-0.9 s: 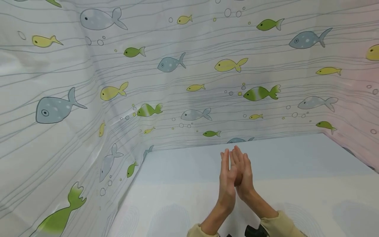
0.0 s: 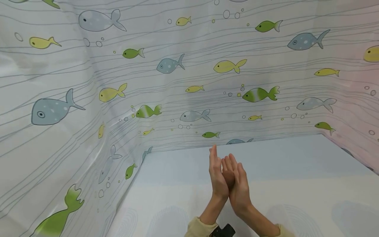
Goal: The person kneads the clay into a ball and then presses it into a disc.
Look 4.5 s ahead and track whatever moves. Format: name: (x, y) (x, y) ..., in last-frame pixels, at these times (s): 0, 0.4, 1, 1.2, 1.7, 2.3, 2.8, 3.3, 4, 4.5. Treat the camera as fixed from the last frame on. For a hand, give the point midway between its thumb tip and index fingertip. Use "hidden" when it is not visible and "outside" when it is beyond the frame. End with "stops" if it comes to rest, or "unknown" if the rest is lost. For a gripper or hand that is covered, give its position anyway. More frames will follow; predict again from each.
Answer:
brown clay ball: (229, 178) (224, 177) (231, 179) (234, 180) (237, 176) (231, 177) (225, 174) (229, 178) (237, 177) (235, 179)
left hand: (213, 151) (205, 146) (221, 157) (224, 158) (227, 156) (220, 153) (208, 145) (217, 154) (227, 161) (225, 159)
right hand: (232, 159) (229, 161) (232, 156) (235, 154) (239, 150) (232, 155) (228, 159) (231, 155) (241, 151) (236, 155)

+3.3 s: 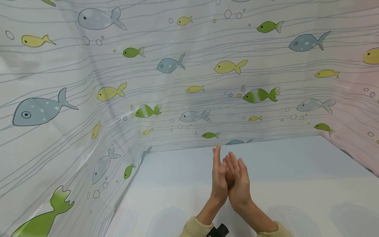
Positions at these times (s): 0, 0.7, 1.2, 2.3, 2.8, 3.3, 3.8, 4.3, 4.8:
brown clay ball: (230, 179) (238, 178) (236, 181) (224, 181) (233, 181) (237, 177) (236, 176) (232, 179) (230, 176)
left hand: (218, 155) (228, 162) (225, 160) (208, 153) (221, 162) (227, 164) (231, 164) (220, 156) (216, 152)
right hand: (232, 156) (242, 152) (236, 156) (227, 166) (236, 156) (239, 149) (239, 155) (231, 162) (231, 162)

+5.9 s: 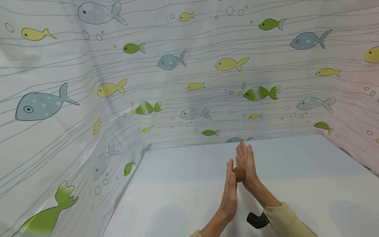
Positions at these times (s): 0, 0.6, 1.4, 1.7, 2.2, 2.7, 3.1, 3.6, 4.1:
brown clay ball: (239, 174) (233, 177) (221, 177) (224, 178) (232, 180) (237, 178) (239, 181) (230, 183) (224, 180)
left hand: (228, 166) (220, 163) (205, 153) (209, 157) (219, 161) (225, 164) (228, 163) (217, 159) (207, 151)
right hand: (243, 143) (234, 151) (225, 160) (229, 157) (234, 154) (242, 150) (240, 155) (231, 161) (228, 163)

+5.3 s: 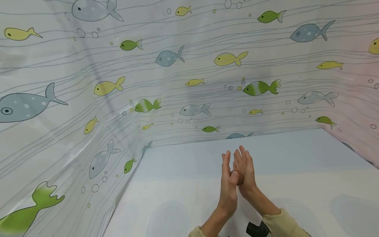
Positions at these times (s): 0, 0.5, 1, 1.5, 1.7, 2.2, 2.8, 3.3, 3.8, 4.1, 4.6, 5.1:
brown clay ball: (239, 177) (235, 179) (230, 177) (230, 176) (234, 176) (238, 175) (242, 178) (233, 178) (230, 176) (235, 176) (242, 177) (242, 178)
left hand: (229, 161) (223, 160) (213, 152) (215, 151) (222, 156) (228, 162) (231, 161) (220, 155) (218, 150) (225, 155) (231, 160) (231, 157)
right hand: (241, 149) (235, 151) (232, 157) (233, 153) (236, 150) (243, 145) (242, 148) (234, 159) (235, 159) (238, 156) (245, 149) (242, 154)

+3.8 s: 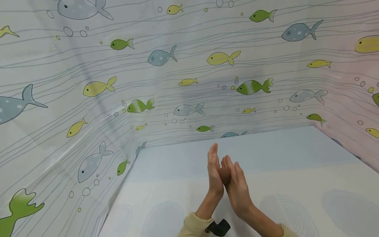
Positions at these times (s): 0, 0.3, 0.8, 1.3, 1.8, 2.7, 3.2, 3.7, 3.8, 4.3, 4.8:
brown clay ball: (224, 176) (229, 175) (236, 176) (236, 177) (226, 178) (231, 179) (238, 179) (235, 180) (234, 179) (226, 174) (233, 177)
left hand: (212, 150) (219, 155) (225, 160) (225, 157) (211, 155) (219, 161) (225, 160) (223, 159) (222, 157) (210, 148) (220, 155)
right hand: (229, 159) (232, 155) (239, 148) (235, 153) (229, 159) (233, 154) (234, 154) unknown

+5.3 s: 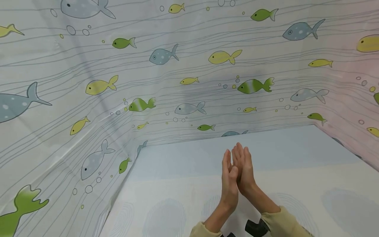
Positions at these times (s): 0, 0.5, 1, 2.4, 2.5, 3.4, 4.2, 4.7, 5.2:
brown clay ball: (238, 172) (238, 169) (231, 174) (233, 176) (233, 175) (234, 177) (222, 172) (232, 175) (235, 177)
left hand: (227, 159) (228, 156) (217, 154) (220, 160) (221, 161) (221, 159) (206, 147) (221, 155) (225, 160)
right hand: (240, 146) (244, 144) (235, 152) (236, 149) (238, 147) (235, 152) (226, 157) (233, 151) (237, 148)

